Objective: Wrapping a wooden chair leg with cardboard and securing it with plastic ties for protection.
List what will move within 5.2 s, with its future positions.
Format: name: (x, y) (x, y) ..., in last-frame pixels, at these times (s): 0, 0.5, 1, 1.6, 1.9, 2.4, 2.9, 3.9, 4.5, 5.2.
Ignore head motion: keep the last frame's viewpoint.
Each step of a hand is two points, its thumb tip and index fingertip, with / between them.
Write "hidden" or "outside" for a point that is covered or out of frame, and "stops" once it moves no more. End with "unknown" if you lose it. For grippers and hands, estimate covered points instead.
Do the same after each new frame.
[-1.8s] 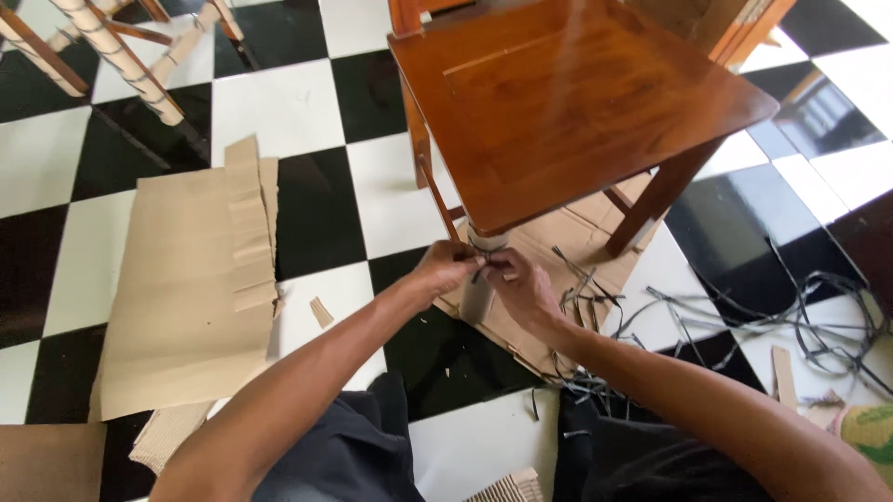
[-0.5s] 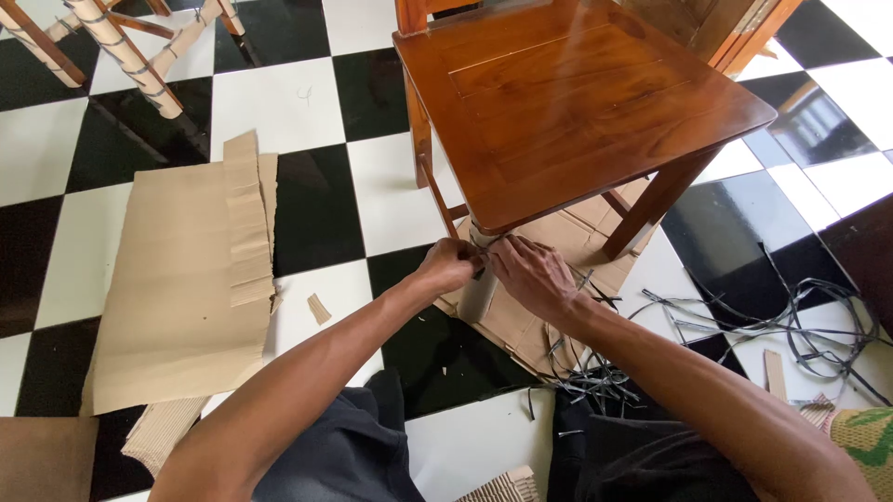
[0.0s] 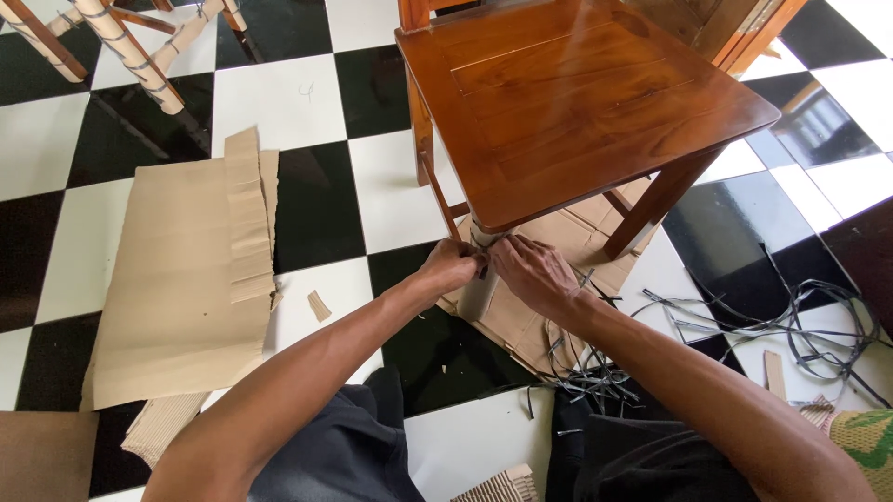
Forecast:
left hand: (481, 262)/(487, 268) (477, 255)/(479, 270) (474, 260)/(481, 266) (480, 262)/(479, 252) (484, 259)/(482, 251) (482, 254)/(480, 252) (476, 260)/(478, 252) (497, 257)/(488, 271) (491, 252)/(481, 265) (422, 279)/(416, 273)
right hand: (497, 252)/(503, 255) (496, 255)/(499, 257) (494, 262)/(494, 258) (495, 252)/(494, 251) (495, 254)/(494, 249) (503, 251)/(508, 252) (517, 269)/(522, 272) (505, 274)/(515, 277) (508, 274)/(515, 277) (554, 280)/(555, 280)

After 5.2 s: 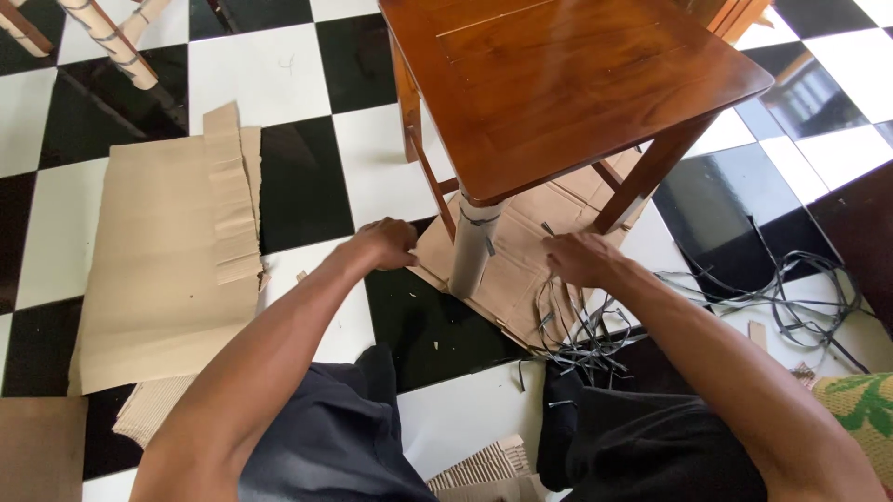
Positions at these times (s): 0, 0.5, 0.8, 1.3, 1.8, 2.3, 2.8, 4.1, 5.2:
black plastic tie strip: hidden hidden hidden hidden hidden hidden hidden (369, 231) (455, 204)
left hand: (420, 259)/(414, 253) (415, 252)/(413, 241) (412, 252)/(411, 242) (413, 251)/(413, 243) (413, 251)/(413, 241) (413, 250)/(412, 241) (412, 250)/(413, 241) (372, 241)/(369, 229) (447, 231)/(457, 200)
right hand: (554, 259)/(554, 259) (546, 263)/(554, 261) (546, 265)/(553, 260) (544, 264)/(552, 257) (548, 264)/(555, 261) (547, 267)/(553, 263) (548, 267)/(553, 264) (548, 278)/(559, 282) (528, 230)/(524, 225)

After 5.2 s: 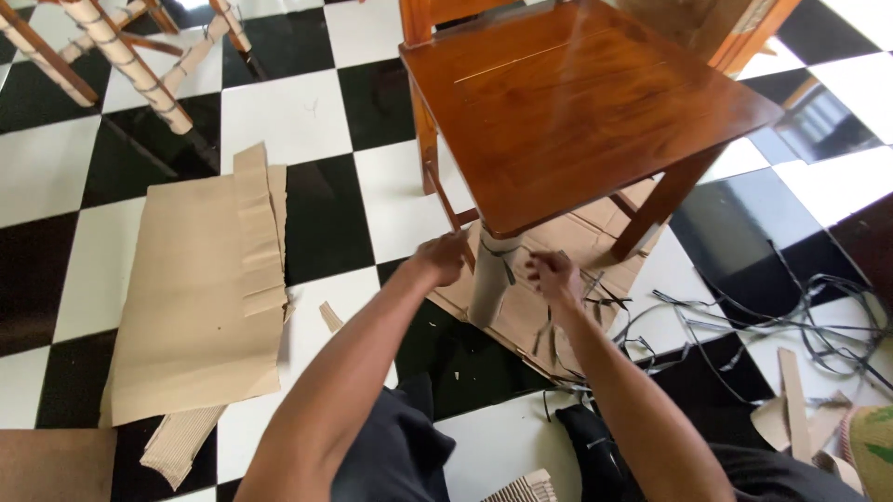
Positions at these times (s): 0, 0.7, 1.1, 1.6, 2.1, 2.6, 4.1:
black plastic tie strip: (465, 238) (472, 237) (462, 257) (465, 276) (463, 292) (479, 298) (482, 295)
left hand: (458, 265)/(466, 235) (453, 233)/(454, 237) (433, 269)/(443, 271) (455, 279)/(460, 282) (444, 288)/(449, 292) (452, 300)/(454, 304) (481, 315)/(469, 324)
right hand: (537, 263)/(533, 257) (526, 258)/(522, 265) (531, 271)/(524, 268) (516, 296)/(510, 290) (490, 303)/(485, 292) (485, 297)/(479, 296) (480, 307)/(471, 286)

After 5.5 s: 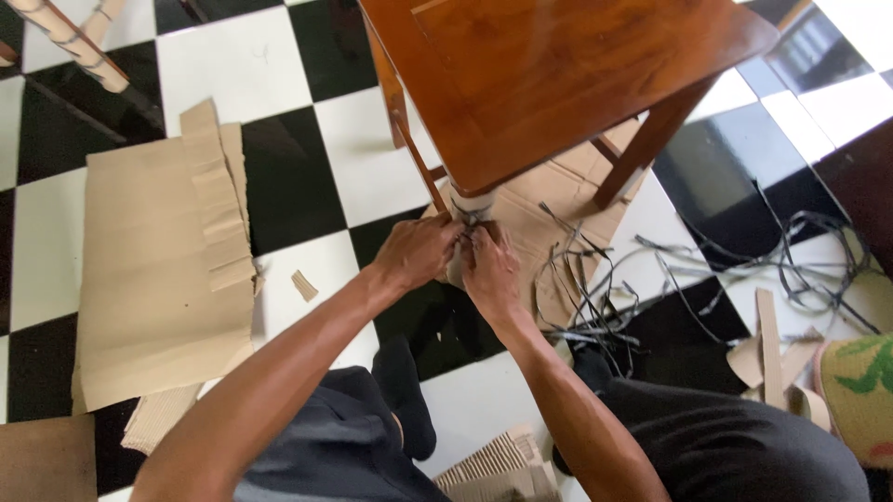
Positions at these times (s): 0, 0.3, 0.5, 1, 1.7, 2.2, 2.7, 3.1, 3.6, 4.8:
left hand: (450, 244)/(457, 233) (453, 242)/(462, 233) (455, 240)/(460, 235) (453, 254)/(449, 251) (457, 239)/(464, 235) (465, 238)/(465, 246) (461, 229)/(458, 229) (441, 222)/(443, 232) (438, 219)/(437, 230) (450, 245)/(456, 237)
right hand: (466, 247)/(475, 224) (465, 243)/(473, 242) (468, 245)/(472, 242) (472, 247)/(478, 250) (472, 246)/(474, 245) (474, 242)/(474, 249) (478, 239)/(470, 236) (482, 237)/(480, 240) (498, 241)/(494, 247) (465, 242)/(459, 238)

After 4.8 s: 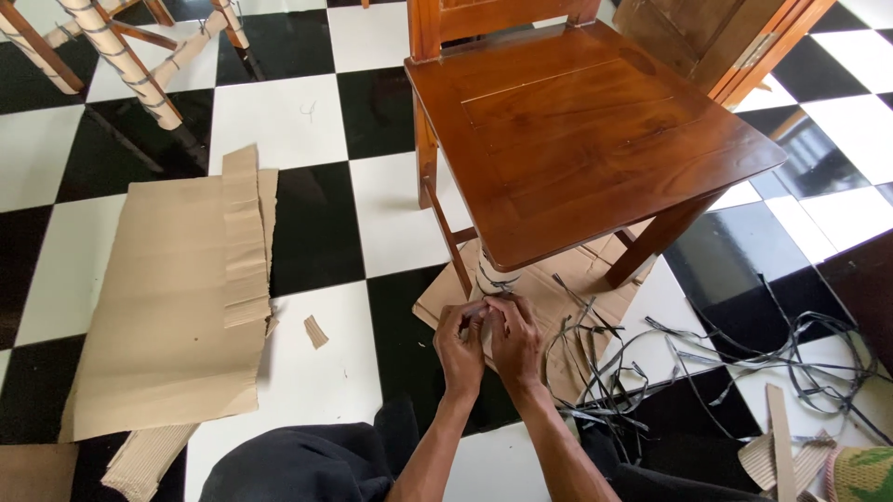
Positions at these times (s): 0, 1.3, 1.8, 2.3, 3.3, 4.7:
right hand: (492, 307)/(487, 303) (489, 306)/(481, 300) (494, 308)/(480, 301) (494, 306)/(490, 306) (504, 306)/(504, 297) (491, 309)/(494, 305)

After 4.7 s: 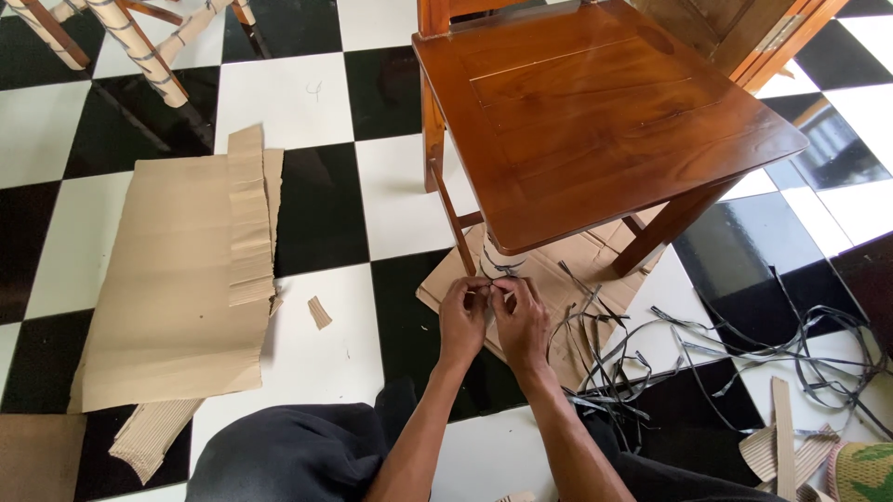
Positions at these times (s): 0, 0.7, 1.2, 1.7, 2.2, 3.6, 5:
left hand: (480, 289)/(488, 285) (480, 290)/(490, 286) (481, 291)/(488, 288) (479, 290)/(488, 287) (470, 282)/(479, 282) (483, 280)/(483, 278) (474, 272)/(479, 269)

